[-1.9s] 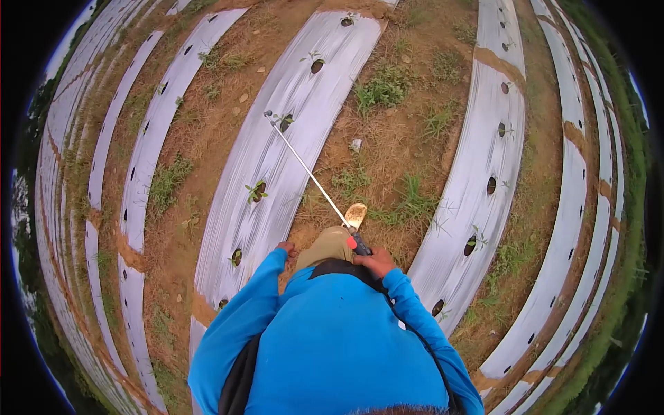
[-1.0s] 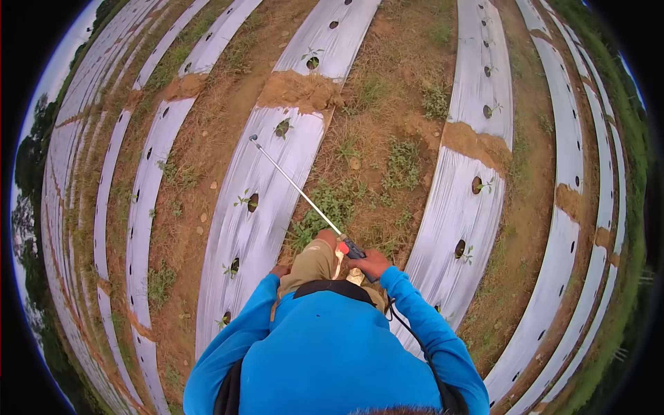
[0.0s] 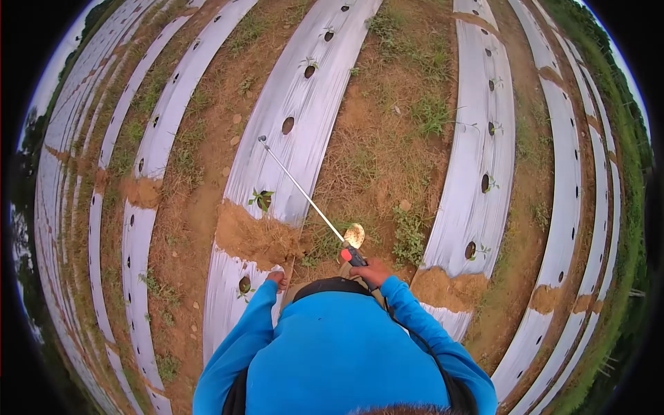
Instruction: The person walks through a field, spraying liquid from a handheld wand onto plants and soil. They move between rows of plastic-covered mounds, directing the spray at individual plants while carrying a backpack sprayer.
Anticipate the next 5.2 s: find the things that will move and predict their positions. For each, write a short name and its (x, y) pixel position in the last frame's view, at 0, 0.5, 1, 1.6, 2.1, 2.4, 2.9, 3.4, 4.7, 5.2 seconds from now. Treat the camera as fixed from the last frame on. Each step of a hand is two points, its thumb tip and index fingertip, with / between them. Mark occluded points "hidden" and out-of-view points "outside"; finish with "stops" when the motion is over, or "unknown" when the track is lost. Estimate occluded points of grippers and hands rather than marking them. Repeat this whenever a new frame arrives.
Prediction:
metal spray wand with black and red handle: (314, 206) (349, 65) (373, 11) outside outside outside outside outside outside outside
left hand: (284, 275)/(286, 279) (318, 141)/(319, 146) (349, 43)/(351, 47) (373, 3)/(373, 7) outside outside outside outside outside outside
right hand: (352, 272)/(358, 270) (384, 103)/(388, 114) (404, 32)/(406, 35) outside outside outside outside outside outside outside

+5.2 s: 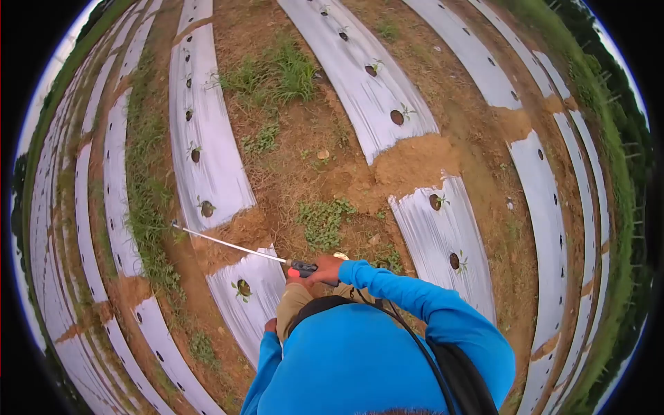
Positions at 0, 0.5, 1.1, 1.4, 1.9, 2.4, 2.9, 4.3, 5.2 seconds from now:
metal spray wand with black and red handle: (252, 252) (223, 123) (224, 36) (217, 16) (206, 8) outside outside outside outside
left hand: (281, 318)/(281, 318) (249, 184)/(251, 189) (234, 86)/(236, 88) (225, 64)/(227, 69) (209, 31)/(211, 33) (208, 23)/(209, 24) (201, 6)/(203, 7) outside outside
right hand: (311, 285)/(320, 278) (265, 143)/(275, 147) (252, 34)/(259, 41) (246, 6)/(253, 11) outside outside outside outside outside

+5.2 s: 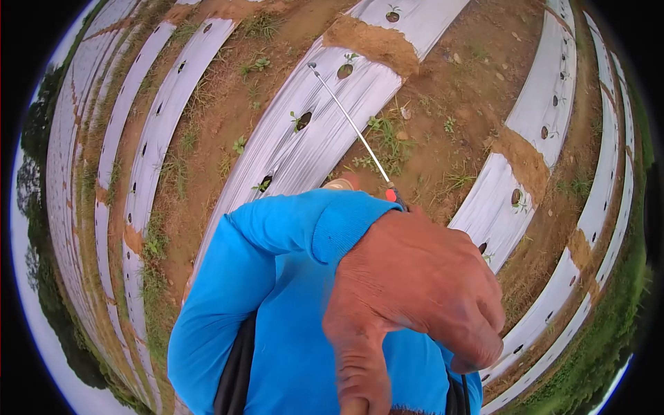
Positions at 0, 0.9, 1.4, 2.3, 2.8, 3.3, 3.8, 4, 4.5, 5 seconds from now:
metal spray wand with black and red handle: (361, 137) (464, 4) outside outside hidden hidden hidden hidden hidden hidden
left hand: (328, 412)/(463, 344) outside (444, 15)/(443, 18) outside outside unknown
right hand: (393, 227)/(399, 220) (503, 41)/(501, 49) (524, 3)/(525, 11) outside unknown

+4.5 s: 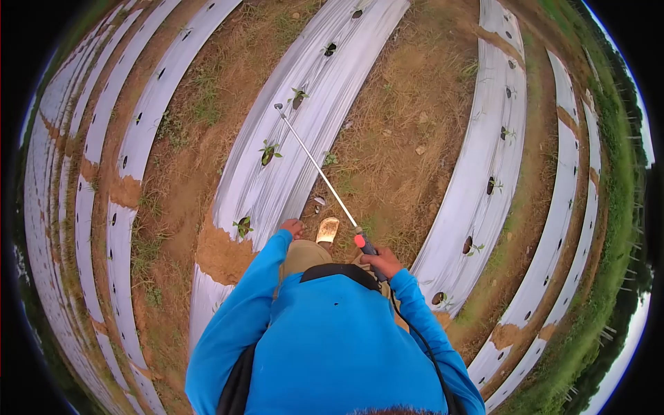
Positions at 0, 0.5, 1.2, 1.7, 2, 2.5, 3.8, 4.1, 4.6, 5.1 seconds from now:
metal spray wand with black and red handle: (330, 187) (401, 65) outside outside outside outside outside outside outside outside
left hand: (302, 223)/(302, 228) (347, 127)/(346, 133) (392, 28)/(391, 33) outside outside outside outside outside outside outside
right hand: (364, 258)/(366, 257) (435, 108)/(432, 116) (455, 12)/(456, 20) outside outside outside outside outside outside outside

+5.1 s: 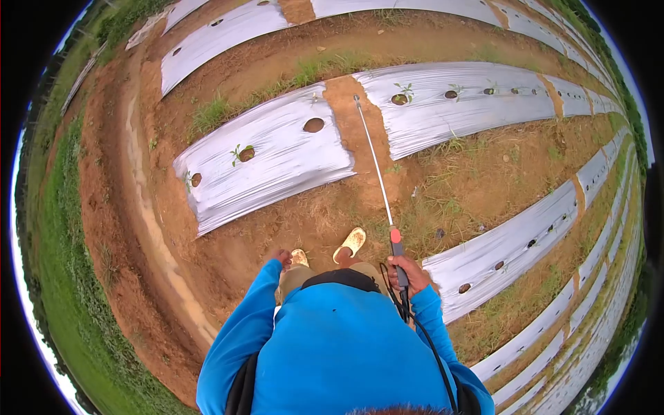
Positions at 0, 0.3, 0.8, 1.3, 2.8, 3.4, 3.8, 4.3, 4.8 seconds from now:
metal spray wand with black and red handle: (383, 191) (448, 167) (497, 159) (546, 136) (595, 127) (599, 124) (605, 123) (608, 120) (607, 114)
left hand: (289, 252)/(291, 256) (323, 221)/(323, 228) (390, 199)/(388, 204) (498, 152)/(496, 155) (568, 124)/(567, 126) (581, 129)/(580, 130) (591, 129)/(589, 130) (589, 122)/(589, 122) (592, 116)/(591, 116)
right hand: (392, 258)/(395, 264) (446, 224)/(444, 229) (498, 208)/(493, 210) (552, 170)/(546, 177) (599, 143)/(596, 146) (602, 138)/(600, 141) (609, 136)/(608, 139) (611, 131)/(610, 134) (611, 123)/(610, 125)

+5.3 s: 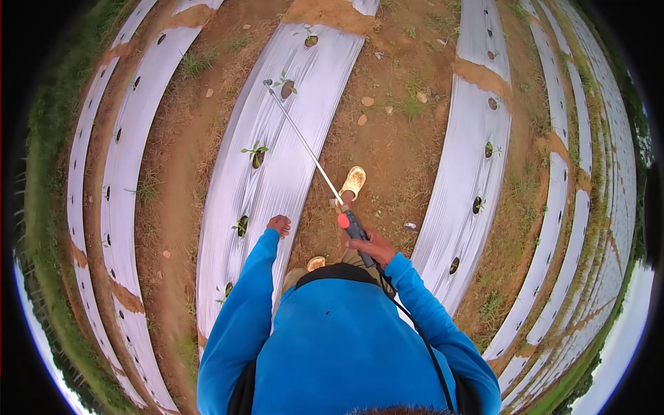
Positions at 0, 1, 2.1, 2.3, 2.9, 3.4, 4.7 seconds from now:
metal spray wand with black and red handle: (323, 172) outside outside outside outside outside hidden
left hand: (287, 219)/(289, 223) (376, 28)/(375, 33) outside outside outside outside outside
right hand: (354, 242)/(356, 237) outside outside outside outside outside unknown

